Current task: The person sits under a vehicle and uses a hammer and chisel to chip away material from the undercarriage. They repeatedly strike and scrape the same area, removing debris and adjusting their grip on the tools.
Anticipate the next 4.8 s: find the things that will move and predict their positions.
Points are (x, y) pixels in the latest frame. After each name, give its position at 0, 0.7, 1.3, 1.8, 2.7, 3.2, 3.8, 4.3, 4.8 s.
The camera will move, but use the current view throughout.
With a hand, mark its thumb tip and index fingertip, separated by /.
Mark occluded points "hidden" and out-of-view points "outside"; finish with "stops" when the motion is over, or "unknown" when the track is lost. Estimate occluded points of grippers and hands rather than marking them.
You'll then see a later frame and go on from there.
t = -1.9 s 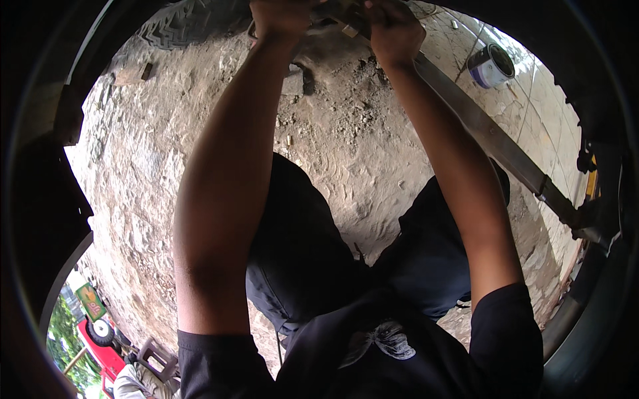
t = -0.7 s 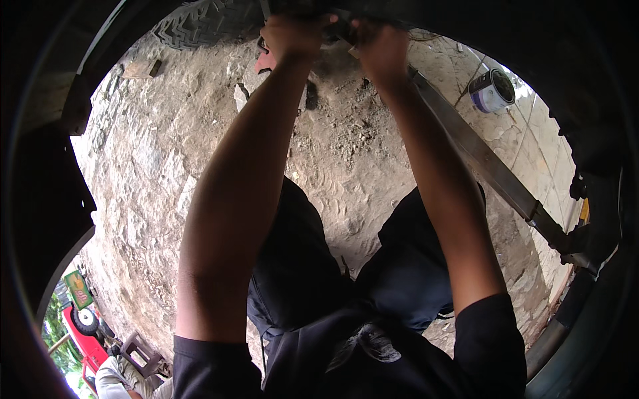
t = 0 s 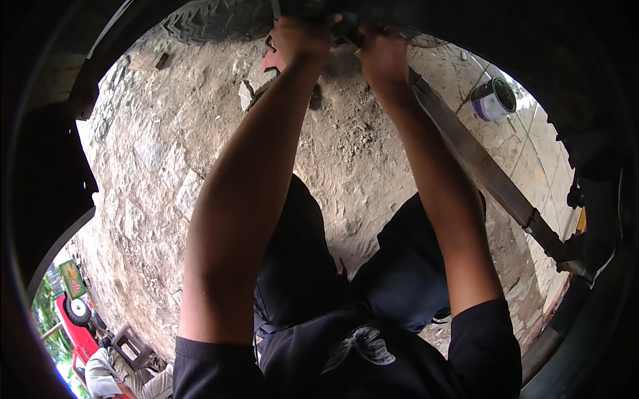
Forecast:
small metal chisel: (355, 30) (362, 29) (375, 31) (363, 33) (363, 33) (357, 26) (362, 27) (357, 27) (353, 26)
left hand: (345, 17)/(320, 17) (326, 27)/(311, 28) (344, 55)/(320, 52) (309, 60)/(298, 65) (328, 49)/(317, 47) (343, 38)/(328, 23) (334, 40)/(320, 30) (341, 28)/(318, 34) (342, 27)/(319, 32)
right hand: (365, 38)/(358, 27) (370, 46)/(360, 32) (361, 33)/(362, 24) (364, 25)/(377, 17) (365, 26)/(372, 25) (367, 20)/(369, 17) (371, 18)/(372, 16) (365, 15)/(372, 12) (368, 17)/(366, 21)

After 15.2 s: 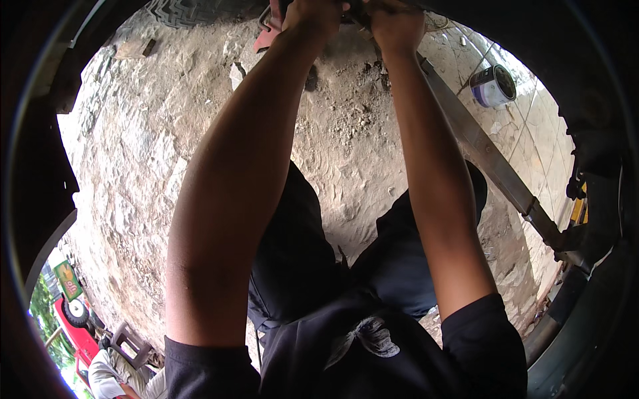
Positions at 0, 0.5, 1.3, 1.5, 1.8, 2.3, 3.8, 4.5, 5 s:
small metal chisel: hidden hidden hidden hidden hidden (361, 4) hidden (369, 1) outside
right hand: outside/(375, 2) outside outside outside outside outside outside outside (385, 0)/outside

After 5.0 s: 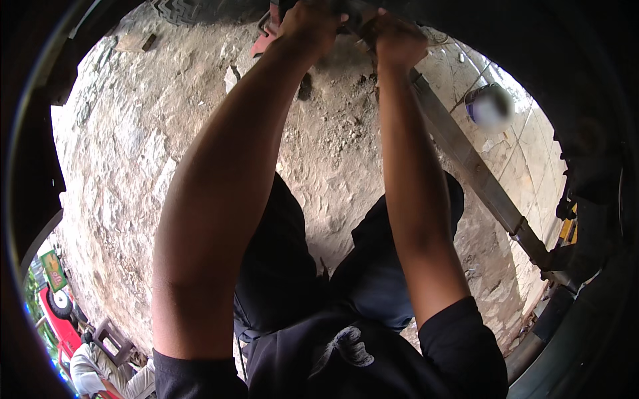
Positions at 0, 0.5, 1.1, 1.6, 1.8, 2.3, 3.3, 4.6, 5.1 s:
small metal chisel: (373, 14) (358, 22) (358, 24) (365, 19) (372, 17) (364, 17) (358, 18) (359, 36) (345, 167)
left hand: (342, 21)/(317, 23) (338, 19)/(317, 21) (338, 17)/(316, 23) (345, 14)/(320, 20) (340, 21)/(317, 23) (337, 21)/(313, 23) (336, 18)/(315, 17) (342, 41)/(322, 35) (334, 167)/(331, 139)
right hand: (382, 16)/(383, 9) (363, 24)/(369, 18) (361, 27)/(371, 22) (372, 21)/(379, 18) (379, 22)/(382, 16) (372, 17)/(377, 14) (370, 14)/(368, 18) (369, 35)/(375, 35) (356, 166)/(344, 165)

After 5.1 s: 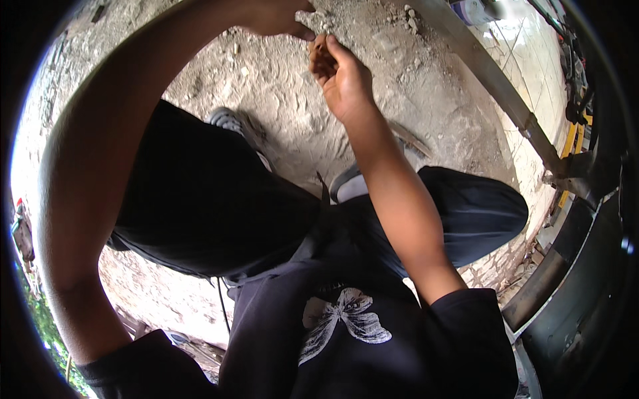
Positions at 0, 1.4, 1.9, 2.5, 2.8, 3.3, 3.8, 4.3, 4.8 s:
small metal chisel: (319, 42) (387, 10) outside hidden hidden hidden outside stops
wooden-handled hand tool: (410, 140) (421, 74) (356, 87) (333, 50) outside outside outside outside outside
left hand: (304, 36)/(299, 15) (392, 41)/(380, 25) (333, 10)/outside outside outside unknown
right hand: (333, 39)/(318, 41) (413, 76)/(421, 63) (338, 85)/(349, 72) (346, 49)/(350, 43) outside outside outside outside outside

